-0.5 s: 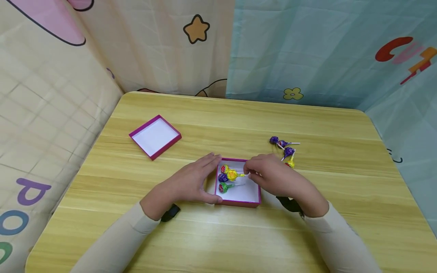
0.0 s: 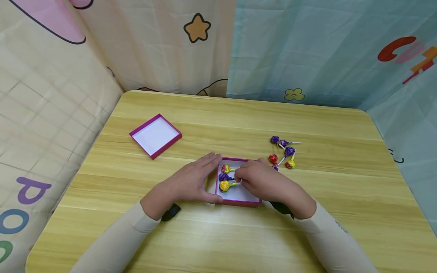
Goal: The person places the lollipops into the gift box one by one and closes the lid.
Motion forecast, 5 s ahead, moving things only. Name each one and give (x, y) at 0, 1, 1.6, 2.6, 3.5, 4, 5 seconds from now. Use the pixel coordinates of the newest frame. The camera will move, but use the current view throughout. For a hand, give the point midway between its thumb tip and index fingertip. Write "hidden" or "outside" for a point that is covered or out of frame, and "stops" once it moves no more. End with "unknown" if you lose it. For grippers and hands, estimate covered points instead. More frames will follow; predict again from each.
yellow lollipop: (225, 186) (224, 188) (224, 191) (222, 194) stops
right hand: (238, 185) (237, 188) (238, 190) (234, 191) (279, 177) (281, 182) (280, 183)

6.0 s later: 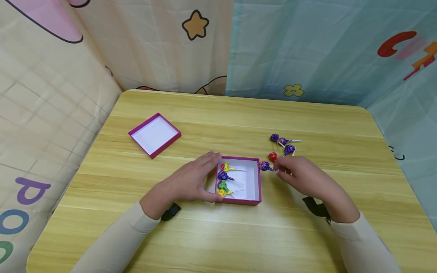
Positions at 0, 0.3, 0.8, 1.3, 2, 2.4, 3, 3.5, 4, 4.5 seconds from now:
purple lollipop: (265, 165) (254, 163) (238, 161) (229, 166) (231, 172) stops
right hand: (275, 174) (264, 171) (249, 168) (239, 170) (241, 175) stops

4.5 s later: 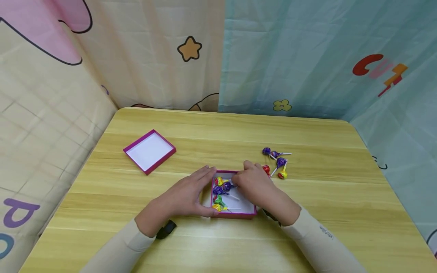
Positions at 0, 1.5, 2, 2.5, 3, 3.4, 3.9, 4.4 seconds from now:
purple lollipop: (266, 151) (267, 151) (265, 150) (260, 160) stops
right hand: (234, 188) (274, 158) (273, 157) (274, 159) (274, 161) stops

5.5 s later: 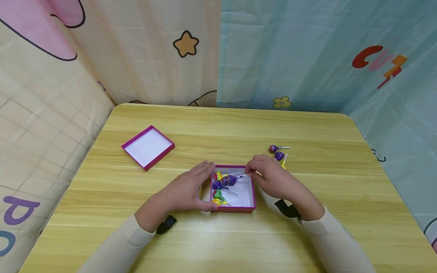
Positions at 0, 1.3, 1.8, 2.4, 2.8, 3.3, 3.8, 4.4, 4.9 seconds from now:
purple lollipop: (231, 180) (226, 190) stops
right hand: (247, 175) (241, 188) (241, 190) (239, 190) (239, 189) (254, 171) (286, 157) stops

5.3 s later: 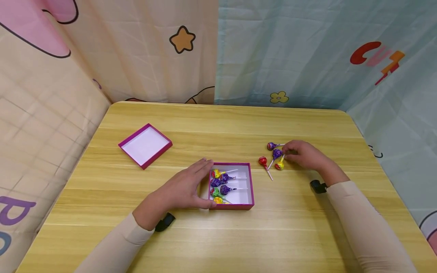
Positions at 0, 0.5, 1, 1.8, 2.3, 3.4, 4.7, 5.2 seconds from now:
yellow and red lollipop: (279, 165) (279, 166) (277, 165) (275, 160) (254, 173) (222, 191) (224, 200) (224, 198)
right hand: (284, 156) (286, 159) (286, 161) (288, 164) (268, 175) (236, 190) (239, 201) (239, 200)

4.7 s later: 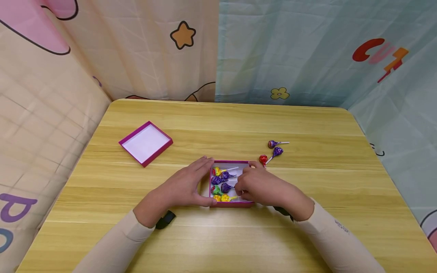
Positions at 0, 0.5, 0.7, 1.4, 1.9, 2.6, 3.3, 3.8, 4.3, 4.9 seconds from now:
right hand: (240, 200) (240, 198) (240, 199) (241, 183) (266, 167) (284, 152) (283, 141) stops

